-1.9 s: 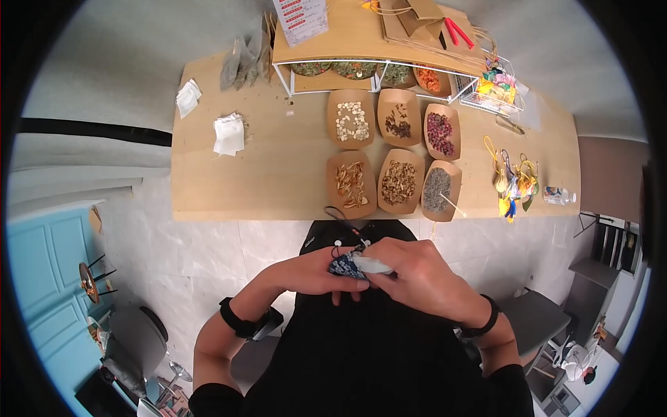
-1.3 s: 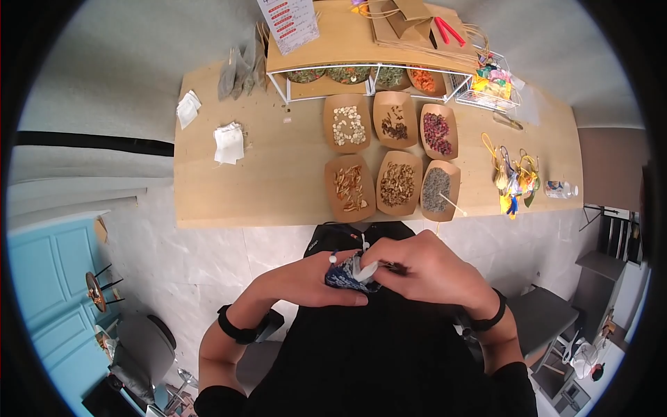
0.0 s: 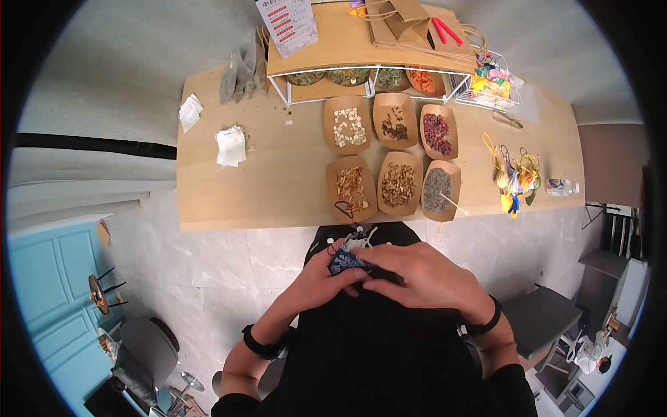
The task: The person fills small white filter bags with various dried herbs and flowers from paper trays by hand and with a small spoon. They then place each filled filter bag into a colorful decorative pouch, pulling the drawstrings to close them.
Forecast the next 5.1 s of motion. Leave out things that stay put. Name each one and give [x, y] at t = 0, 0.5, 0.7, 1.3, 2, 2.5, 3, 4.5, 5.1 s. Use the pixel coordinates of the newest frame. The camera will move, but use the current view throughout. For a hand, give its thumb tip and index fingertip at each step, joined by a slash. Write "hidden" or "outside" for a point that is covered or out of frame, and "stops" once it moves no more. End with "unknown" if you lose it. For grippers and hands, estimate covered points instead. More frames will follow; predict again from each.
dark blue patterned pouch: [346, 263] [345, 261] [344, 258] [350, 259] [342, 236] [346, 215] [435, 252] [548, 168] [520, 151]
left hand: [364, 274]/[364, 253] [360, 274]/[358, 242] [363, 270]/[360, 245] [364, 277]/[366, 242] [340, 230]/[350, 224] [304, 170]/[328, 178] [435, 248]/[430, 254] [403, 210]/[391, 207] [396, 220]/[384, 218]
right hand: [371, 286]/[364, 262] [375, 291]/[362, 271] [397, 297]/[381, 259] [380, 294]/[366, 270] [355, 250]/[367, 238] [381, 244]/[395, 253] [447, 230]/[444, 250] [545, 167]/[549, 166] [515, 152]/[518, 149]

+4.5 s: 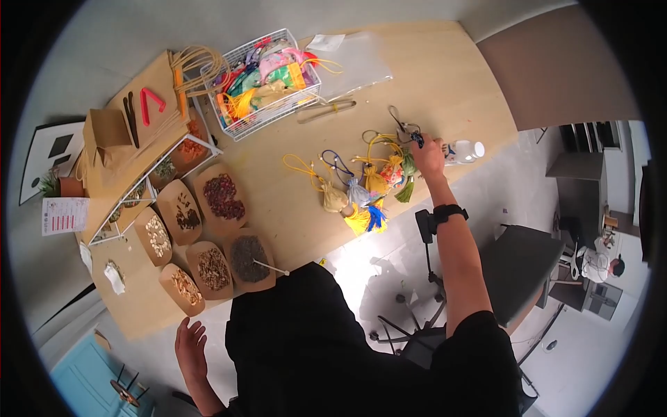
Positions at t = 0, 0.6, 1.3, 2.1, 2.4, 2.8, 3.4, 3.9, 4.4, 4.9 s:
dark blue patterned pouch: [418, 140] [325, 165] [304, 202] [312, 218] stops
left hand: [184, 326]/[188, 316] [189, 330]/[194, 322] [196, 340]/[202, 333] [201, 347]/[204, 349] [207, 355]/[203, 347] [213, 350]/[210, 341] [235, 352]/[234, 348] [236, 348]/[230, 339] [248, 355]/[243, 348] [253, 362]/[247, 354]
right hand: [414, 141]/[422, 133] [317, 172]/[329, 158] [303, 215]/[315, 188] [329, 262]/[332, 263] [334, 334]/[335, 336] [339, 300]/[342, 300] [320, 230]/[321, 211] [342, 219]/[346, 199] [348, 196]/[377, 171] [370, 174]/[400, 156]

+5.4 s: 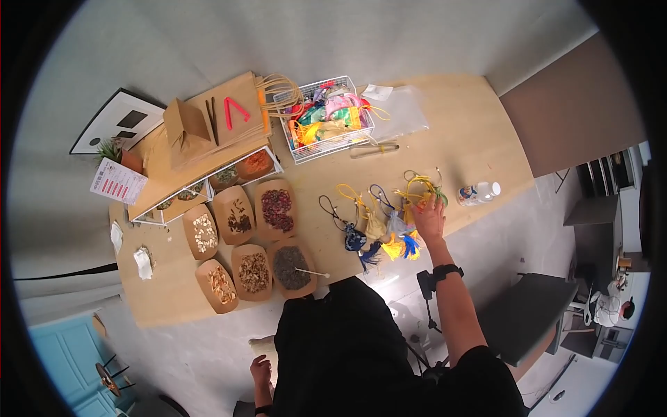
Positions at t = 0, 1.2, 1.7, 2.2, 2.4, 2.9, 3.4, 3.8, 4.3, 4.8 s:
green pouch with tassel: [442, 199] [439, 195] [446, 192] [240, 310] [197, 336] [185, 348] [186, 359] [183, 353] [189, 347] [190, 327]
left hand: [269, 364]/[265, 355] [273, 358]/[271, 353] [264, 362]/[259, 355] [198, 333]/[196, 320] [187, 349]/[186, 329] [175, 355]/[178, 347] [181, 365]/[181, 355] [180, 361]/[174, 345] [179, 350]/[172, 335] [185, 343]/[180, 337]
right hand: [409, 208]/[433, 194] [437, 200]/[446, 198] [446, 193]/[455, 191] [239, 324]/[241, 310] [196, 348]/[198, 336] [180, 364]/[184, 354] [183, 363]/[181, 354] [190, 368]/[192, 363] [191, 360]/[192, 358] [188, 351]/[189, 351]

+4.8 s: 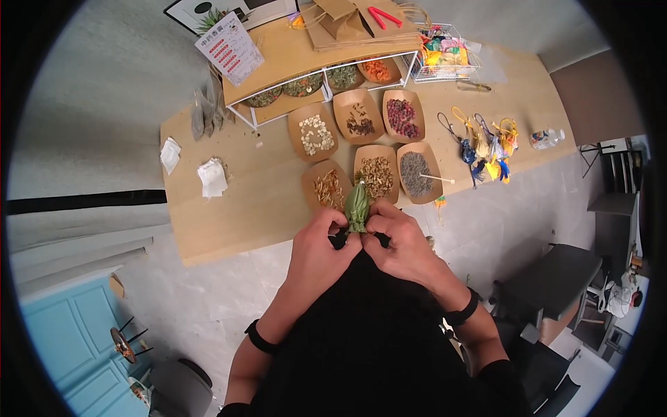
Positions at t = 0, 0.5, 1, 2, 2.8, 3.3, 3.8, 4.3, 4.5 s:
green pouch with tassel: [357, 207] [358, 213] [352, 212] [342, 213] [341, 207] [348, 228] [397, 219] [407, 218] [351, 217]
white filter bag: hidden hidden hidden hidden hidden [351, 226] [410, 198] [480, 164] [470, 148]
left hand: [351, 231]/[343, 222] [349, 224]/[340, 217] [338, 223]/[334, 212] [333, 221]/[329, 206] [326, 216]/[324, 198] [358, 246]/[364, 198] [409, 234]/[404, 200] [420, 236]/[418, 205] [358, 227]/[359, 210]
right hand: [366, 237]/[369, 236] [371, 236]/[377, 238] [358, 222]/[361, 192] [359, 221]/[351, 203] [364, 207]/[356, 186] [369, 221]/[360, 202] [413, 216]/[412, 206] [493, 150]/[482, 143] [485, 127]/[473, 126]

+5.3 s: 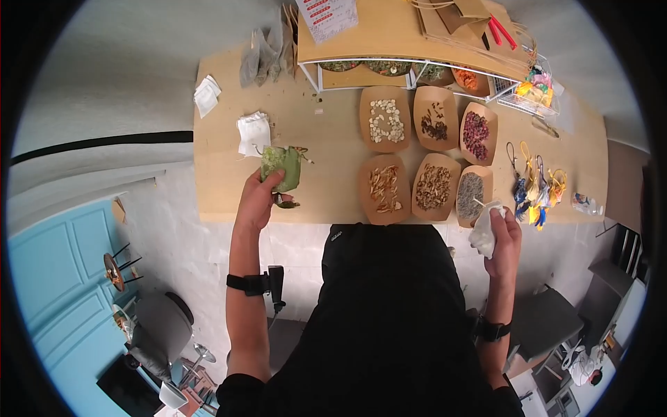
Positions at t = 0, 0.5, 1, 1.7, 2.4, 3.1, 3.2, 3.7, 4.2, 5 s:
green pouch with tassel: [280, 167] [308, 181] [304, 184] [299, 188] stops
white filter bag: [486, 229] [479, 237] [467, 237] [394, 192] [391, 199] [394, 201] [401, 197] [402, 198] [395, 207] [413, 205]
left hand: [282, 172]/[286, 168] [312, 193]/[297, 175] [327, 187]/[310, 165] [390, 195]/[391, 191] [372, 200]/[375, 190] [363, 198]/[364, 185] [363, 200]/[365, 186] [398, 194]/[398, 191] [386, 203]/[391, 194] [391, 202]/[400, 201]
right hand: [496, 209]/[490, 208] [490, 218]/[484, 217] [478, 219]/[472, 218] [422, 184]/[416, 180] [415, 213]/[408, 204] [407, 201]/[402, 194] [411, 199]/[406, 194] [429, 194]/[424, 182] [411, 205]/[407, 200] [426, 222]/[432, 204]

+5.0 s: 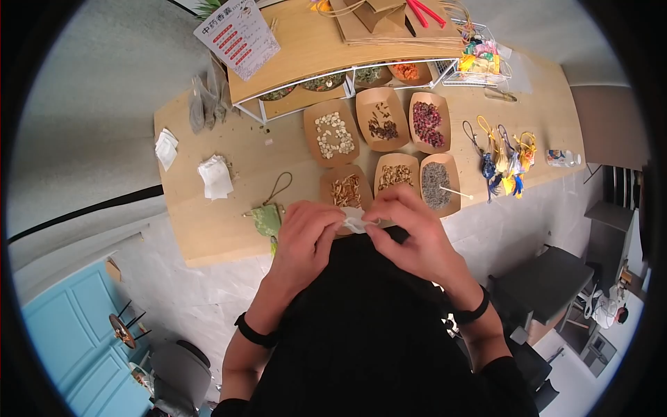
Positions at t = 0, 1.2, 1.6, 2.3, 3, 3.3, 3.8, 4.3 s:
white filter bag: [353, 220] [358, 240] [367, 237] [386, 198] [370, 228] [348, 210] [326, 136] [328, 138]
left hand: [334, 221]/[339, 219] [340, 258]/[333, 251] [345, 257]/[348, 230] [391, 220]/[377, 177] [386, 248]/[389, 213] [355, 229]/[353, 211] [324, 154]/[317, 152] [326, 147]/[315, 144]
right hand: [368, 233]/[369, 215] [392, 254]/[390, 244] [395, 256]/[391, 247] [391, 221]/[394, 207] [382, 244]/[382, 228] [419, 196]/[414, 178] [453, 206]/[449, 200] [454, 203]/[450, 199]

